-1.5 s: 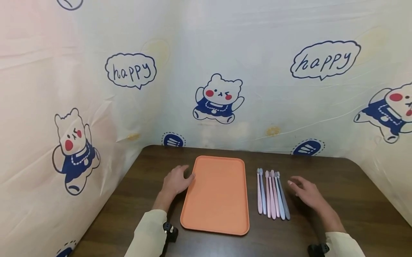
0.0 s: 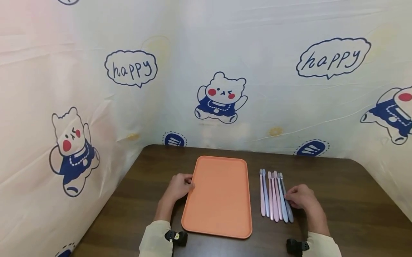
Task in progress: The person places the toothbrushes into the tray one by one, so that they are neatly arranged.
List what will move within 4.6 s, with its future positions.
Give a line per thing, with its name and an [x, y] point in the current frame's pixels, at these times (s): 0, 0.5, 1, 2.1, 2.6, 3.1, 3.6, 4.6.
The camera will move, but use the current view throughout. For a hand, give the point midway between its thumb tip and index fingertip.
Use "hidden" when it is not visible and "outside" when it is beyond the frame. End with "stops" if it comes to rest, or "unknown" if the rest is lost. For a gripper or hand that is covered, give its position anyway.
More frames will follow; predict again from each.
gray toothbrush: [286, 197] [288, 198] [288, 197] [284, 190] [274, 188] [267, 188] [262, 188] [254, 187]
right hand: [281, 197] [282, 199] [284, 196] [279, 188] [270, 186] [262, 185] [257, 185] [248, 185]

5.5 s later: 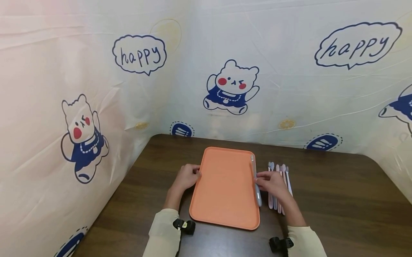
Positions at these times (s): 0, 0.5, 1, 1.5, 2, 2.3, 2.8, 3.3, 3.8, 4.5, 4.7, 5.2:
gray toothbrush: [256, 180] [254, 181] [250, 181] [244, 180] [230, 180] [223, 181] [218, 181] [213, 179] stops
right hand: [250, 179] [248, 179] [244, 179] [238, 177] [224, 178] [217, 179] [212, 178] [206, 177] [203, 178] [204, 179] [206, 178] [215, 179]

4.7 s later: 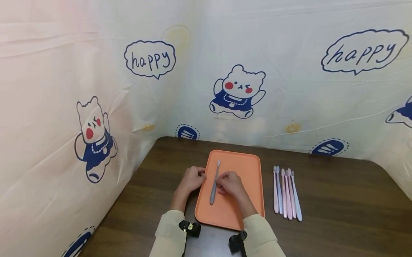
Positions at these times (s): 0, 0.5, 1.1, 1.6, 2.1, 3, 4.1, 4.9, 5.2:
right hand: [211, 181] [220, 182] [231, 177] [241, 177] [258, 175] [296, 187] [293, 195] stops

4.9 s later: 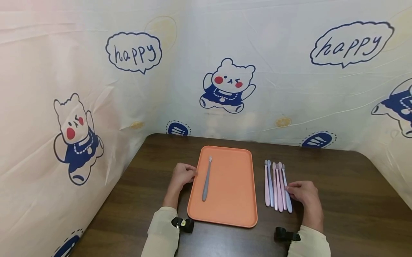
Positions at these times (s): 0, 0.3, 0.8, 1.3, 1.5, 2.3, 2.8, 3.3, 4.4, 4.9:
light blue toothbrush: [286, 188] [286, 189] [286, 188] [288, 187] [288, 187] [284, 180] [275, 177] [266, 175] [253, 173] [245, 174]
right hand: [283, 189] [283, 189] [281, 189] [282, 187] [283, 186] [279, 178] [270, 176] [261, 175] [247, 172] [240, 172]

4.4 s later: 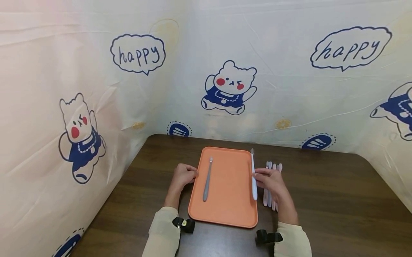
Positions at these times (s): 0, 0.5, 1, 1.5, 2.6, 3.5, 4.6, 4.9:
light blue toothbrush: [254, 174] [247, 175] [239, 175] [233, 175] [221, 180] [217, 181] stops
right hand: [247, 173] [241, 173] [234, 173] [228, 174] [214, 179] [211, 179] stops

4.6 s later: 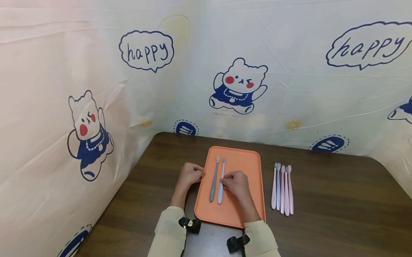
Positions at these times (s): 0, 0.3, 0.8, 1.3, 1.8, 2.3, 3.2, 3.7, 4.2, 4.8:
pink toothbrush: [290, 190] [290, 190] [290, 190] [290, 190] [290, 190] [290, 190] [290, 190] [290, 190] [305, 195] [310, 196]
right hand: [216, 180] [216, 179] [219, 178] [226, 177] [247, 173] [264, 173] [286, 186] [286, 191] stops

